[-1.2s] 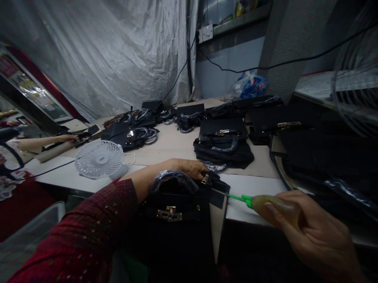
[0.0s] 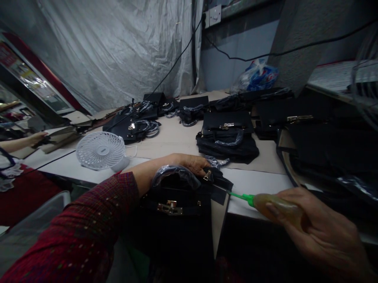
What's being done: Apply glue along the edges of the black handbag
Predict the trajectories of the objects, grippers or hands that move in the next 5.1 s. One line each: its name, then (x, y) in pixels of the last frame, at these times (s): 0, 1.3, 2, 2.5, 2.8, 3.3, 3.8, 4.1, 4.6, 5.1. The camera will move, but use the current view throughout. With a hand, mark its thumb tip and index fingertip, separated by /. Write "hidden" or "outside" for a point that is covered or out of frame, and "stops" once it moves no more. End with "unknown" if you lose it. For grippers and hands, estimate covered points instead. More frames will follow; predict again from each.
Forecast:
black handbag with plastic-wrapped handles: (180, 212) (180, 213) (179, 213) (181, 175) (184, 174) (185, 173) (185, 173) (186, 173) (186, 176) (186, 176)
glue squeeze bottle with green nozzle: (273, 208) (269, 237) (290, 233) (308, 229) (279, 205) (264, 197) (265, 194) (266, 192) (259, 193) (261, 195)
left hand: (206, 182)/(211, 183) (207, 182)/(211, 183) (204, 180)/(209, 181) (198, 145)/(206, 144) (196, 146)/(204, 143) (196, 147)/(204, 142) (196, 147)/(204, 142) stops
right hand: (273, 211)/(272, 205) (269, 230)/(262, 223) unknown

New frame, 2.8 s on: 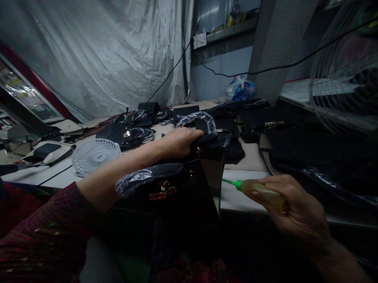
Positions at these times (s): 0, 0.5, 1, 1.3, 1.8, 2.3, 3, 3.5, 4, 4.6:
black handbag with plastic-wrapped handles: (180, 175) (180, 174) (181, 174) (182, 173) (182, 176) (181, 176) (184, 179) (189, 181) stops
glue squeeze bottle with green nozzle: (260, 193) (249, 189) (249, 186) (249, 185) (245, 186) (247, 188) (251, 191) (257, 194) (260, 198) (265, 205)
left hand: (190, 148)/(197, 145) (190, 149)/(197, 145) (190, 150)/(196, 145) (190, 150)/(197, 146) (191, 152)/(197, 147) (190, 152)/(197, 148) (190, 153)/(199, 149) (193, 155)/(203, 154) (196, 156)/(204, 155) (197, 155)/(203, 155)
right hand: (259, 194)/(259, 189) (252, 192)/(247, 189) (250, 189)/(249, 185) (251, 188)/(248, 185) (247, 187)/(244, 184) (246, 190)/(244, 186) (246, 190)/(251, 190) (251, 188)/(259, 191) (257, 190)/(264, 196) (260, 200)/(263, 202)

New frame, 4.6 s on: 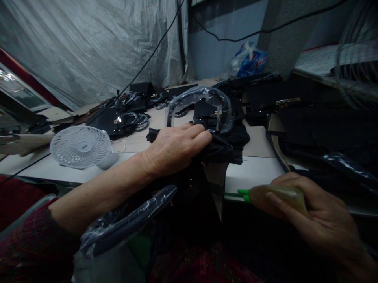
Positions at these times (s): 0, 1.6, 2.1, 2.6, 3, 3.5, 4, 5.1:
black handbag with plastic-wrapped handles: (186, 177) (191, 163) (188, 160) (188, 159) (188, 161) (187, 161) (187, 164) (189, 187)
glue squeeze bottle with green nozzle: (274, 200) (308, 200) (265, 177) (265, 171) (268, 173) (271, 170) (272, 175) (271, 197)
left hand: (194, 143)/(202, 143) (185, 143)/(199, 136) (188, 137)/(198, 135) (188, 137)/(199, 135) (186, 139)/(198, 138) (186, 140)/(195, 139) (184, 143)/(194, 141) (176, 167)/(190, 164)
right hand: (269, 194)/(272, 195) (296, 190)/(302, 186) (258, 175)/(266, 175) (259, 171)/(266, 171) (262, 172)/(268, 172) (265, 171)/(272, 169) (264, 173)/(269, 173) (267, 195)/(267, 194)

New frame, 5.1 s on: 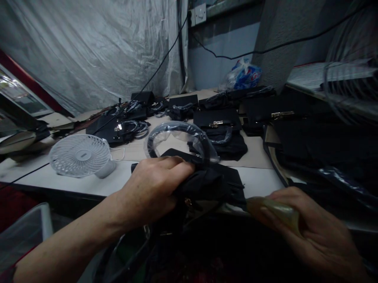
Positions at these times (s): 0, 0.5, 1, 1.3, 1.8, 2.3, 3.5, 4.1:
black handbag with plastic-wrapped handles: (189, 200) (191, 203) (190, 205) (191, 205) (194, 208) (194, 211) (198, 219) (198, 219)
glue squeeze bottle with green nozzle: (272, 213) (279, 217) (279, 218) (279, 215) (284, 218) (282, 216) (286, 224) (290, 220)
left hand: (176, 179)/(190, 176) (176, 181)/(189, 179) (176, 184)/(191, 182) (178, 184)/(192, 183) (179, 187)/(193, 185) (180, 189)/(193, 187) (184, 197)/(196, 192) (187, 197)/(197, 193)
right hand: (267, 211)/(267, 209) (270, 209)/(273, 207) (270, 215)/(272, 209) (272, 212)/(275, 209) (270, 208)/(274, 206) (267, 206)/(272, 206) (270, 213)/(275, 209) (279, 210)/(282, 206)

